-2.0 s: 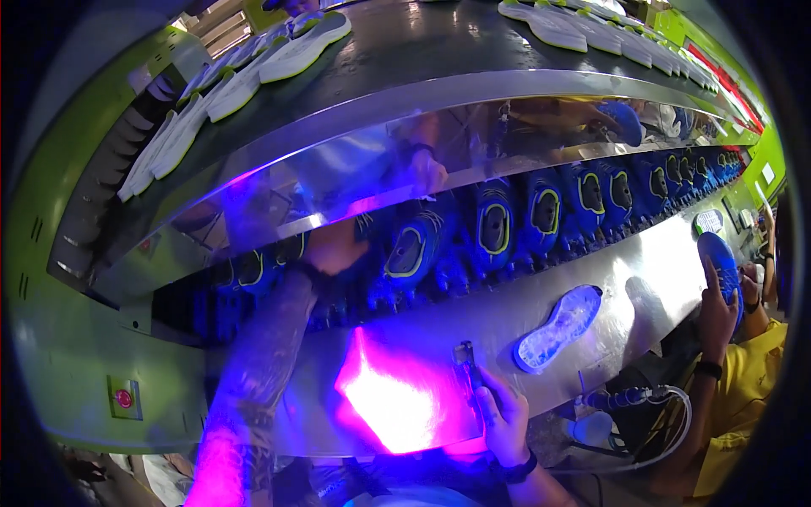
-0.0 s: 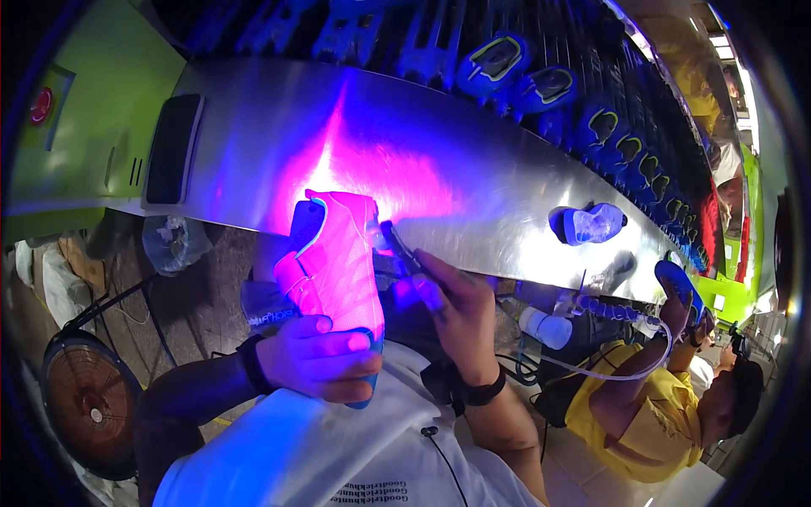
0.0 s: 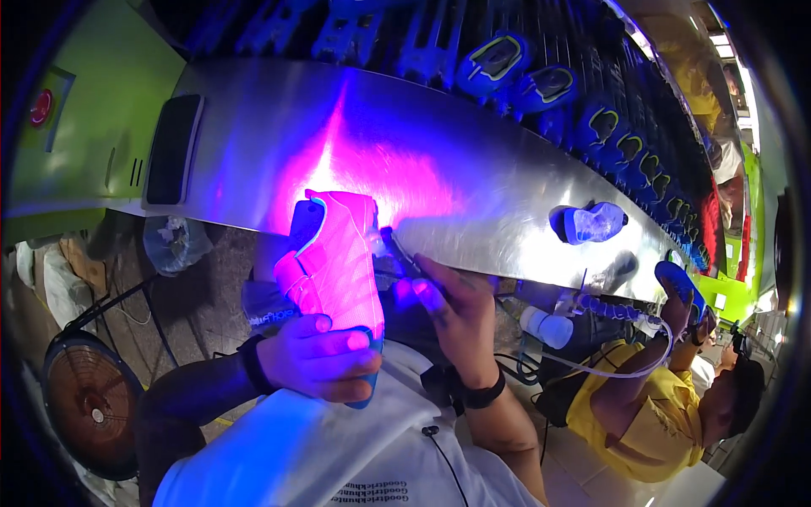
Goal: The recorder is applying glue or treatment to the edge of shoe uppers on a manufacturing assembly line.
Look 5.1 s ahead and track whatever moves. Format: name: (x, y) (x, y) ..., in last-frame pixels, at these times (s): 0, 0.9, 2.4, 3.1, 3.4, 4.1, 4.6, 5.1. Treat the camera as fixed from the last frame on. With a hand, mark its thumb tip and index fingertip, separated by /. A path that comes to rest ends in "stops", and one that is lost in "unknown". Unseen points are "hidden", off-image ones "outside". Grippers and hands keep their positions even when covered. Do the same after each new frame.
glue brush applicator with hose: (400, 255) (426, 306) (444, 207) (446, 246) (436, 276) (422, 280) (436, 279) (457, 258)
blue shoe upper on last: (336, 281) (345, 275) (356, 214) (351, 254) (355, 245) (336, 252) (330, 240) (335, 252)
left hand: (361, 382)/(373, 383) (375, 354)/(360, 345) (346, 316)/(339, 161) (334, 356)/(334, 208) (346, 341)/(323, 192) (329, 295)/(301, 176) (308, 216)/(302, 153) (269, 197)/(301, 205)
right hand: (421, 284)/(420, 259) (445, 337)/(447, 307) (463, 253)/(478, 213) (462, 295)/(468, 250) (447, 317)/(461, 283) (444, 318)/(454, 285) (464, 322)/(468, 284) (498, 298)/(511, 265)

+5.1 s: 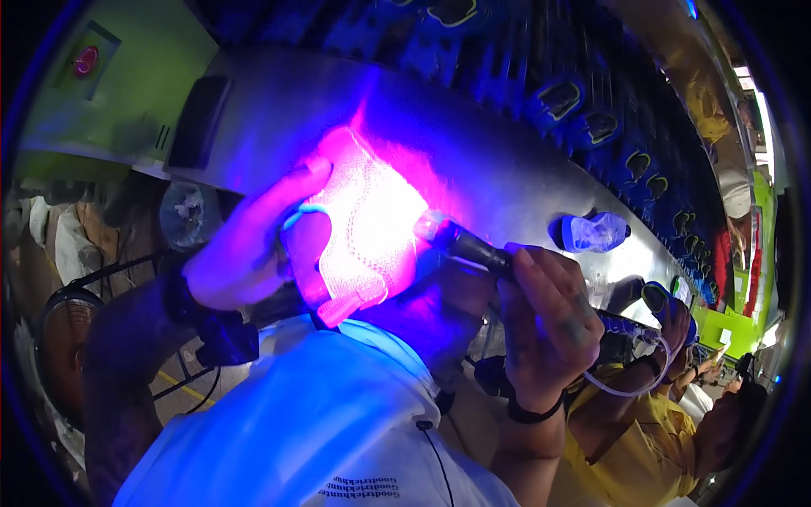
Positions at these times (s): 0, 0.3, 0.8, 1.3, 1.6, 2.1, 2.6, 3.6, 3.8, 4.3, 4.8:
glue brush applicator with hose: (466, 246) (459, 261) (455, 284) (428, 273) (480, 190) (499, 206) (509, 209) (371, 214) (364, 202) (353, 230) (342, 258)
blue shoe upper on last: (359, 228) (356, 256) (346, 278) (326, 280) (462, 116) (536, 82) (485, 49) stops
blue shoe upper on last: outside outside outside outside outside outside (364, 43) (281, 259) (297, 273) (294, 271) (287, 271)
left hand: (304, 175)/(331, 186) (320, 256)/(351, 203) (293, 250)/(362, 283) (287, 258)/(346, 287) (416, 109)/(421, 64) (531, 58)/(524, 29) outside (304, 351)/(268, 314) (308, 369)/(307, 378) (301, 371)/(299, 388) (297, 370)/(295, 380)
right hand: (501, 289)/(514, 254) (511, 285)/(519, 255) (490, 319)/(498, 283) (444, 294)/(451, 266) (482, 226)/(488, 203) (496, 230)/(504, 213) (506, 233)/(507, 213) (384, 237)/(392, 215) (383, 226)/(388, 204) (367, 267)/(371, 238) (358, 295)/(358, 265)

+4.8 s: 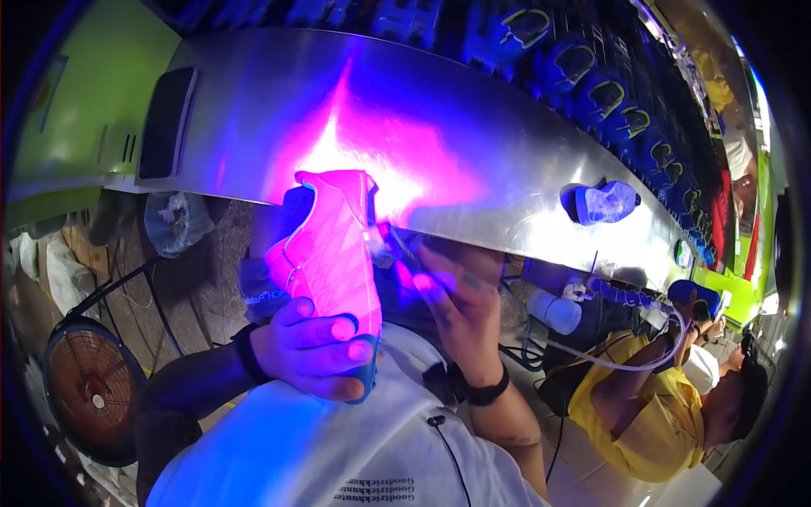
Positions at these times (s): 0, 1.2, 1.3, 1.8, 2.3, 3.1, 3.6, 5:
glue brush applicator with hose: (400, 248) (460, 297) (485, 269) (434, 189) (439, 159) (405, 240) (396, 226) (387, 186)
blue shoe upper on last: (332, 266) (375, 249) (386, 226) (361, 155) (336, 234) (313, 213) (311, 214) (296, 214)
left hand: (358, 370)/(366, 384) (404, 302)/(375, 203) (409, 282)/(396, 146) (340, 208)/(352, 45) (310, 342)/(313, 178) (295, 300)/(293, 151) (290, 260)/(286, 141) (212, 198)/(291, 197)
right hand: (421, 286)/(419, 255) (479, 343)/(496, 303) (498, 319)/(518, 277) (438, 225)/(450, 187) (461, 228)/(474, 173) (423, 284)/(425, 242) (419, 268)/(422, 224) (463, 223)/(454, 171)

